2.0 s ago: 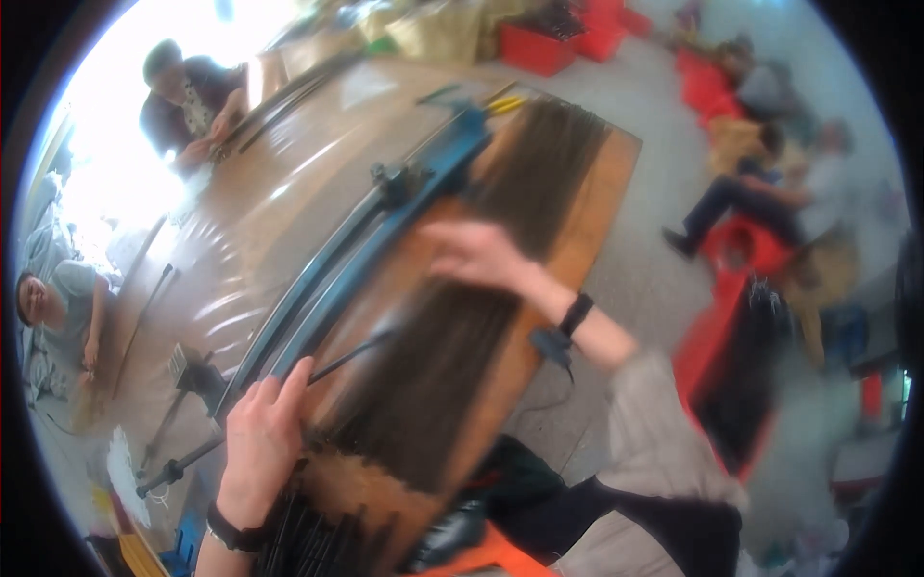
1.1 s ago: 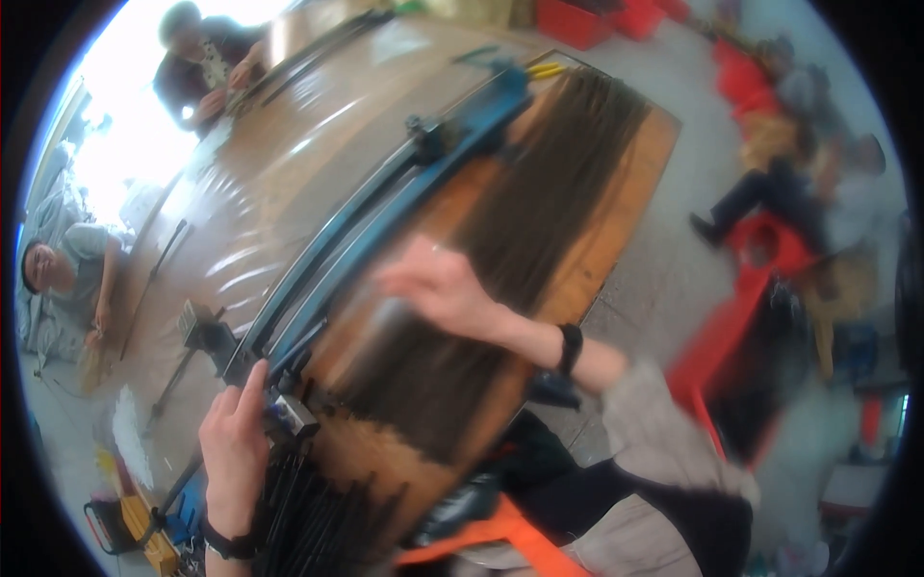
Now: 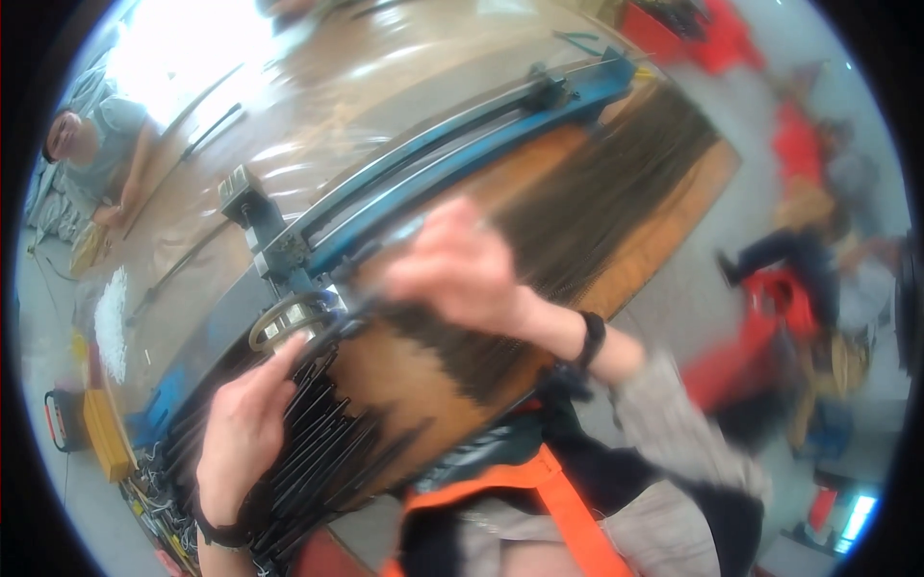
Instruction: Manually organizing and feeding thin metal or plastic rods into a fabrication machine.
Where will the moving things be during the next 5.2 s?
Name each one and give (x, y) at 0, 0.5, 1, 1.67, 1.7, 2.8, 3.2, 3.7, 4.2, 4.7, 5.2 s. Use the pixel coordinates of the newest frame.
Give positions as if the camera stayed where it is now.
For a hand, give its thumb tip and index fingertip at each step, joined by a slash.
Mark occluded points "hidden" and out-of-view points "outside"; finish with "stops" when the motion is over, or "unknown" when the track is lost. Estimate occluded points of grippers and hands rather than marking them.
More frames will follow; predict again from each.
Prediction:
black umbrella shaft: (267, 378) (177, 379) (141, 420) (204, 332) (217, 316) (228, 305) (226, 303) (180, 306) (183, 264) stops
black umbrella shaft: hidden hidden hidden hidden hidden hidden hidden hidden (251, 429) (250, 442) (282, 455)
long thin coil spring: (397, 274) (457, 192) (260, 207) hidden hidden hidden hidden hidden hidden hidden hidden
dark metal sliding carriage: (544, 91) (544, 91) (544, 91) (532, 98) (533, 96) (400, 170) (550, 94) stops
left hand: (281, 388)/(294, 334) (198, 368)/(194, 331) (136, 411)/(127, 395) (225, 315)/(224, 309) (234, 302)/(231, 299) (248, 273)/(245, 281) (245, 273)/(242, 279) (210, 313)/(204, 302) (282, 418)/(276, 415) (302, 424)/(289, 416) (364, 391)/(351, 378)
right hand: (403, 276)/(398, 255) (459, 202)/(449, 186) (252, 253)/(249, 246) (497, 105)/(497, 107) (499, 105)/(499, 105) (437, 231)/(421, 211) (400, 268)/(381, 243) (408, 307)/(403, 294) (404, 298)/(408, 289) (403, 312)/(404, 302) (424, 330)/(411, 322)

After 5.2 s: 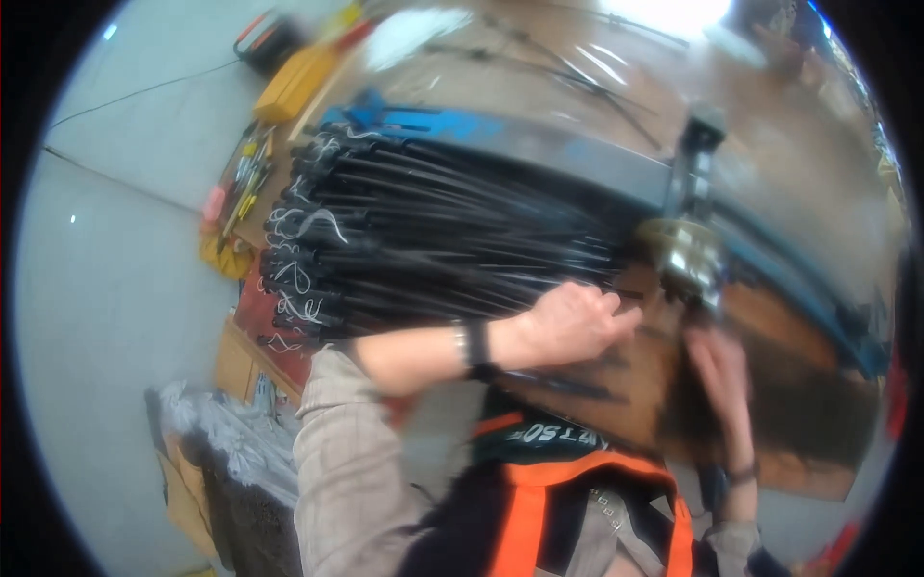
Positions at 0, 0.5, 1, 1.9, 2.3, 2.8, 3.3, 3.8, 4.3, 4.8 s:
black umbrella shaft: (491, 281) (574, 318) (796, 284) (743, 236) (707, 212) (663, 185) (455, 75) (455, 116) (571, 138) (575, 136)
long thin coil spring: hidden (777, 412) (818, 387) (803, 348) (800, 337) (791, 310) (766, 164) (651, 155) hidden hidden
dark metal sliding carriage: (852, 320) (852, 320) (852, 320) (852, 320) (852, 320) (852, 320) (852, 320) (852, 320) (840, 315) (835, 309)
left hand: (619, 331)/(625, 314) (633, 355)/(628, 347) (773, 301)/(803, 307) (725, 241)/(758, 249) (687, 218)/(732, 228) (651, 195)/(691, 196) (473, 77)/(471, 56) (468, 117)/(471, 99) (637, 172)/(636, 165) (667, 175)/(647, 172)
right hand: (688, 350)/(687, 335) (688, 381)/(699, 354) (826, 376)/(840, 367) (803, 355)/(809, 345) (788, 336)/(799, 322) (787, 313)/(799, 301) (724, 162)/(719, 159) (646, 159)/(647, 156) (831, 299)/(832, 299) (829, 294)/(831, 295)

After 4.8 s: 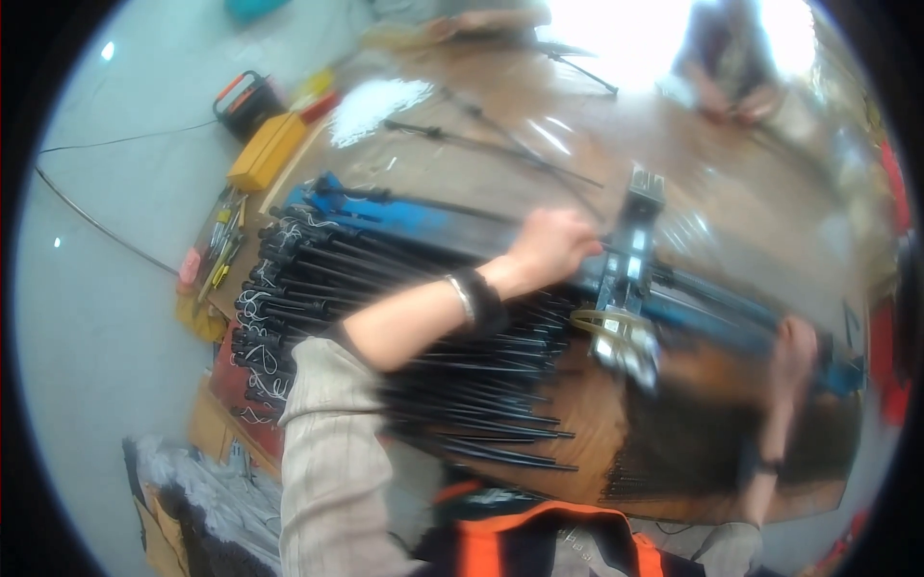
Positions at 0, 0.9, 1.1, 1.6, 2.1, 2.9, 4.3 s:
black umbrella shaft: (505, 219) (547, 235) (556, 233) (535, 198) hidden hidden hidden
black umbrella shaft: hidden hidden hidden hidden (446, 384) (618, 323) (574, 328)
long thin coil spring: hidden hidden hidden hidden hidden (739, 401) (714, 390)
dark metal sliding carriage: (794, 339) (817, 356) stops
left hand: (599, 246)/(579, 245) (578, 241)/(568, 243) (577, 232)/(571, 235) (531, 264)/(533, 253) (523, 399)/(528, 393) (619, 349)/(657, 337) (573, 337)/(621, 325)
right hand: (785, 326)/(787, 326) (676, 361)/(681, 341) (676, 351)/(679, 332) (638, 427)/(654, 420) (622, 412)/(629, 415) (723, 401)/(745, 380) (700, 395)/(716, 362)

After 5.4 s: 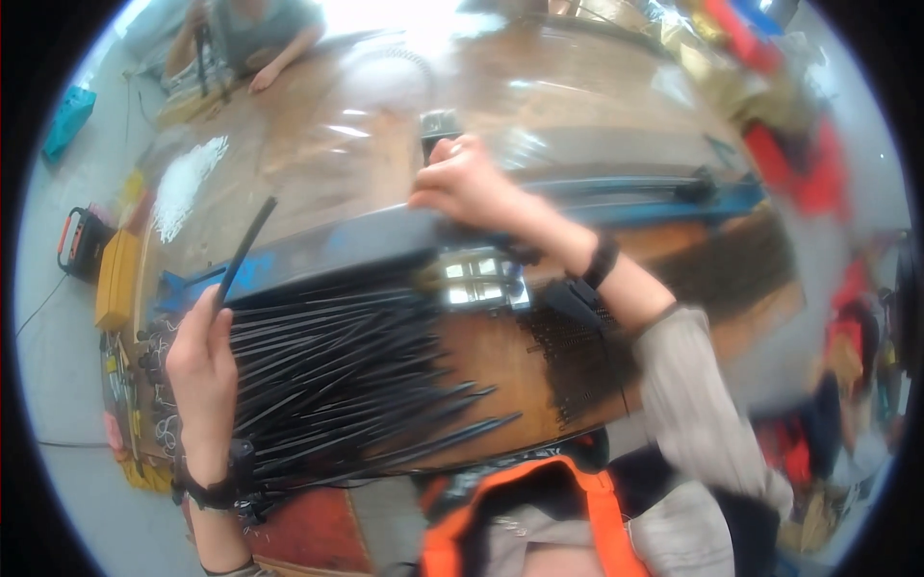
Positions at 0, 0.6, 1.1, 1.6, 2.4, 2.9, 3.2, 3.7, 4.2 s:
black umbrella shaft: (212, 314) (319, 228) (335, 230) (332, 229) (355, 226) (356, 230) (309, 188) (322, 166) (336, 145)
black umbrella shaft: hidden hidden hidden hidden hidden hidden hidden (381, 461) (423, 445)
dark metal sliding carriage: (697, 188) (679, 188) (674, 193) (672, 191) (699, 193) stops
left hand: (218, 313)/(214, 283) (388, 219)/(384, 213) (410, 209)/(399, 213) (420, 214)/(404, 218) (404, 213)/(395, 216) (418, 212)/(415, 212) (341, 189)/(351, 167) (431, 448)/(426, 440) (450, 436)/(455, 422)
right hand: (414, 202)/(426, 195) (663, 185)/(664, 183) (660, 184)/(662, 183) (665, 186)/(666, 179) (571, 268)/(566, 245) (566, 333)/(553, 283) (547, 386)/(527, 352) (542, 369)/(531, 339) (539, 397)/(531, 380)

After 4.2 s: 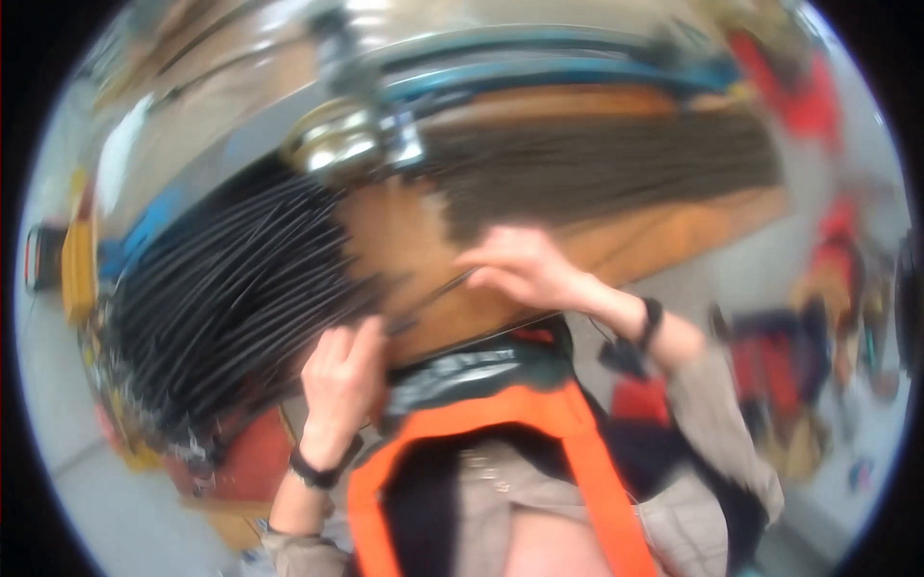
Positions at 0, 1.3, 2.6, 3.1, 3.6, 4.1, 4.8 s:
black umbrella shaft: (339, 358) (334, 129) (139, 179) (106, 236) (143, 252) (239, 152) (245, 145)
long thin coil spring: (592, 224) (663, 121) (524, 74) outside (346, 36) hidden hidden
dark metal sliding carriage: (664, 52) (664, 52) (664, 52) (664, 52) (664, 52) (635, 50) (628, 48)
left hand: (371, 343)/(371, 326) (461, 106)/(490, 82) (162, 157)/(173, 118) (73, 236)/(71, 205) (119, 238)/(116, 213) (286, 106)/(276, 108) (292, 102)/(274, 105)
right hand: (469, 285)/(457, 264) (654, 109)/(662, 95) (518, 80)/(513, 62) (306, 55)/(300, 48) (350, 50)/(354, 54) (609, 47)/(612, 43) (607, 44)/(606, 33)

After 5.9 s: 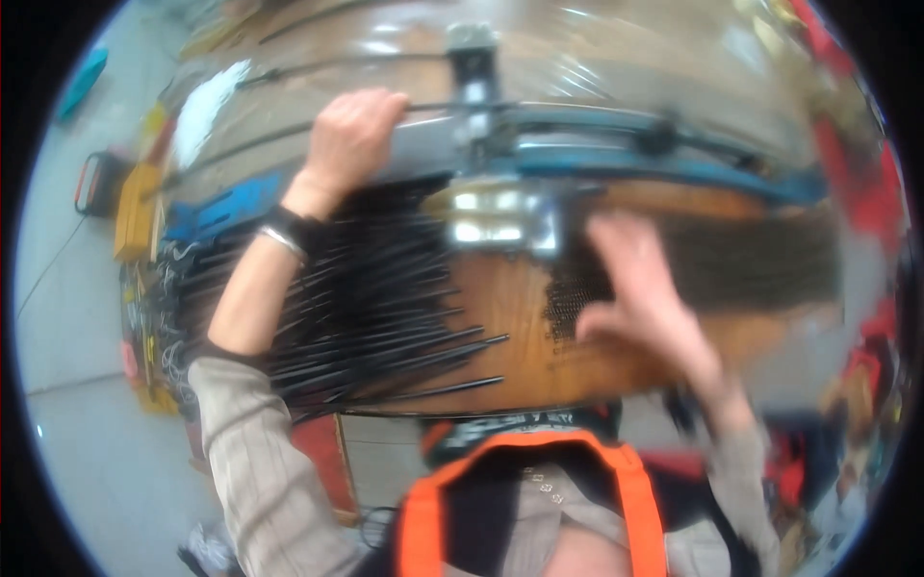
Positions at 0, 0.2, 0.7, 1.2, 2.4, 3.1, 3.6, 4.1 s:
black umbrella shaft: (332, 123) (327, 119) (352, 57) stops
black umbrella shaft: hidden hidden (296, 257) (357, 302) (484, 182) (614, 164) (503, 157) (241, 109)
long thin coil spring: hidden hidden hidden (703, 296) (709, 226) (730, 227) (679, 221) (652, 165)
left hand: (392, 109)/(393, 100) (354, 138)/(350, 121) (366, 267)/(360, 252) (405, 304)/(424, 273) (495, 193)/(543, 166) (632, 192)/(662, 182) (515, 166)/(570, 147) (249, 109)/(252, 86)
right hand: (590, 271)/(596, 219) (564, 307)/(561, 281) (587, 288)/(588, 263) (570, 306)/(567, 282) (705, 224)/(719, 207) (747, 213)/(761, 195) (678, 224)/(698, 194) (651, 160)/(649, 147)

